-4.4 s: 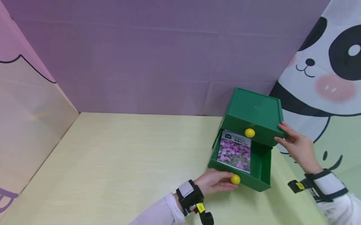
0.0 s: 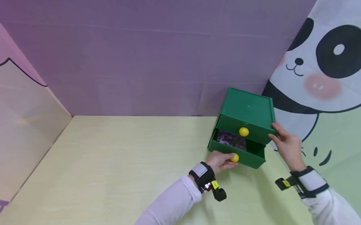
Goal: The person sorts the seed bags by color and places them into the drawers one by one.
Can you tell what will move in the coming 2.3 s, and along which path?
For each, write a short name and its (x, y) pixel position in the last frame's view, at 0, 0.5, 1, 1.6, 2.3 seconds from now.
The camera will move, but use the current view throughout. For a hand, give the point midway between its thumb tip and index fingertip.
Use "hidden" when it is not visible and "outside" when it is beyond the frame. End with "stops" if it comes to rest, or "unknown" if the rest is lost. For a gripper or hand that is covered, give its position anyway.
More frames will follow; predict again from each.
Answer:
left hand: (236, 156) (236, 153) (237, 151) (236, 148) (236, 147)

